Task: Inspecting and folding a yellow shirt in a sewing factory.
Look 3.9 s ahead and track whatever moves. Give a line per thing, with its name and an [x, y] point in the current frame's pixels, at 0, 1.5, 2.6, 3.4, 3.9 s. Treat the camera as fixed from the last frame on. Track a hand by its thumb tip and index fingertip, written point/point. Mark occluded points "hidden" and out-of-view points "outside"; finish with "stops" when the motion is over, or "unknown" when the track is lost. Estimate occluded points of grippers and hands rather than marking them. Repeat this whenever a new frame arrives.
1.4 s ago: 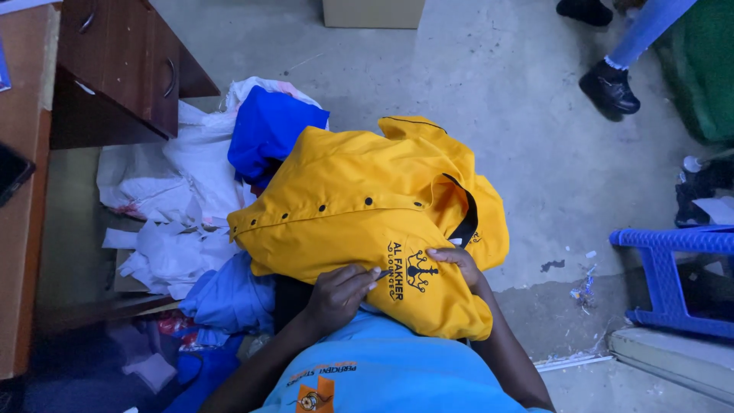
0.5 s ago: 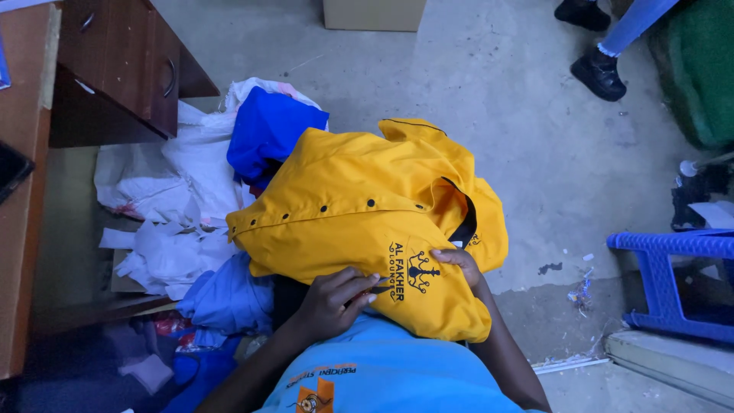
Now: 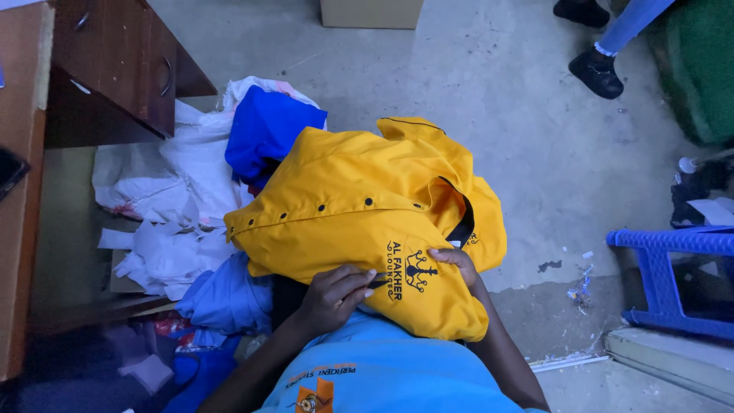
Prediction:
small black thread snips: [374, 281] [332, 198] [381, 248] [376, 256] [380, 251]
left hand: [374, 289]/[377, 276] [336, 209]/[340, 178] [383, 259]/[385, 230] [379, 259]/[382, 237] [381, 257]/[388, 238]
right hand: [439, 253]/[426, 250] [455, 224]/[445, 220] [445, 243]/[437, 231] stops

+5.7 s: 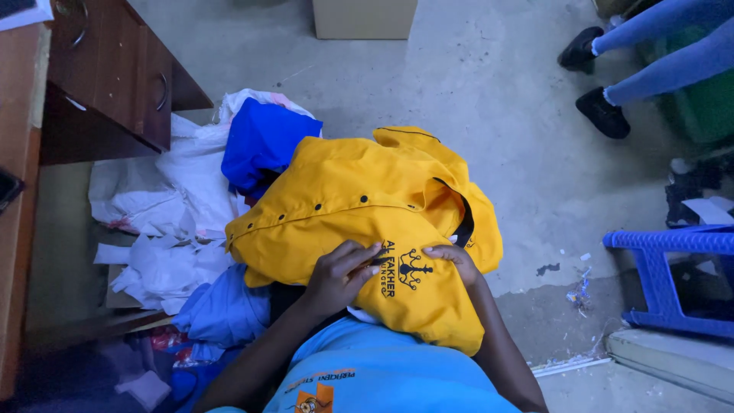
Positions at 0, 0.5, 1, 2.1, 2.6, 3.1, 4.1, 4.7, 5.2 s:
small black thread snips: [375, 260] [376, 270] [377, 272] [371, 277] [371, 279] [377, 271] [374, 287] stops
left hand: [379, 268]/[382, 248] [376, 275]/[380, 259] [376, 274]/[384, 260] [373, 284]/[378, 266] [375, 283]/[380, 266] [378, 276]/[383, 266] [370, 297]/[379, 272] [376, 297]/[380, 280] [377, 292]/[380, 277]
right hand: [435, 253]/[426, 243] [442, 248]/[432, 240] [439, 249]/[429, 243] [435, 248]/[426, 242] [442, 244]/[433, 240] [448, 245]/[434, 242] [421, 286]/[404, 260] [433, 279]/[420, 260] [429, 285]/[414, 262]

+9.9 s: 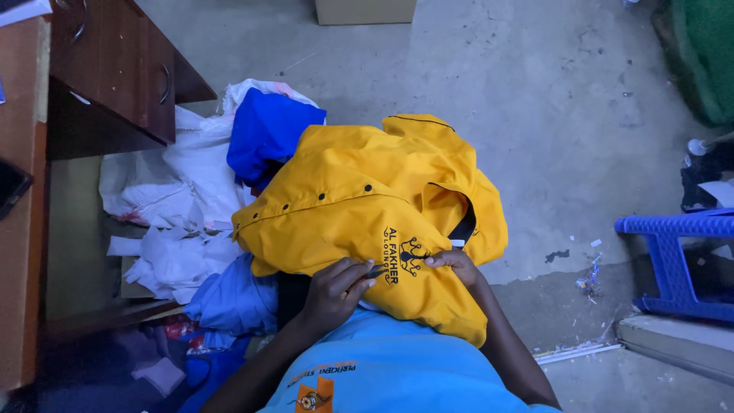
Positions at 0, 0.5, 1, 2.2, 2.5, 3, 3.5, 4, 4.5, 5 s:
small black thread snips: [375, 271] [376, 275] [378, 283] [380, 277] [384, 275] [376, 282] [376, 276] [391, 285] [376, 274] [381, 275]
left hand: [375, 278]/[375, 265] [379, 281]/[378, 270] [384, 290]/[384, 275] [383, 282]/[384, 270] [384, 282]/[386, 272] [376, 288]/[379, 274] [376, 282]/[383, 267] [390, 290]/[396, 273] [376, 280]/[380, 264] [381, 279]/[382, 270]
right hand: [442, 261]/[430, 244] [434, 260]/[422, 244] [439, 256]/[428, 243] [442, 258]/[430, 243] [443, 259]/[430, 245] [430, 253]/[414, 250] [427, 253]/[409, 250] [446, 258]/[427, 255] [427, 250]/[405, 245] [428, 253]/[406, 248]

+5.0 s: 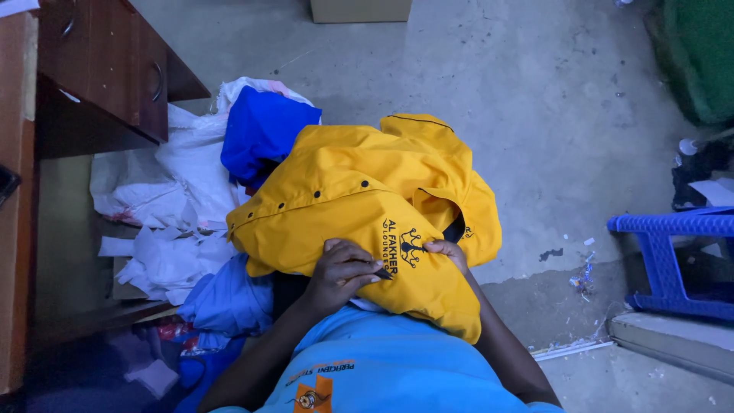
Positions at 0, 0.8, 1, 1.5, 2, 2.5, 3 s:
small black thread snips: [380, 273] [377, 269] [367, 273] [385, 284] [395, 280] [383, 275] [387, 266]
left hand: [380, 276]/[381, 268] [379, 273]/[379, 264] [373, 279]/[373, 256] [389, 292]/[387, 272] [395, 289]/[397, 277] [383, 282]/[380, 265] [385, 271]/[386, 260]
right hand: [427, 251]/[405, 245] [424, 253]/[404, 246] [433, 252]/[419, 241] [422, 253]/[412, 245] [430, 266]/[422, 252] [431, 264]/[425, 250] [438, 251]/[431, 239]

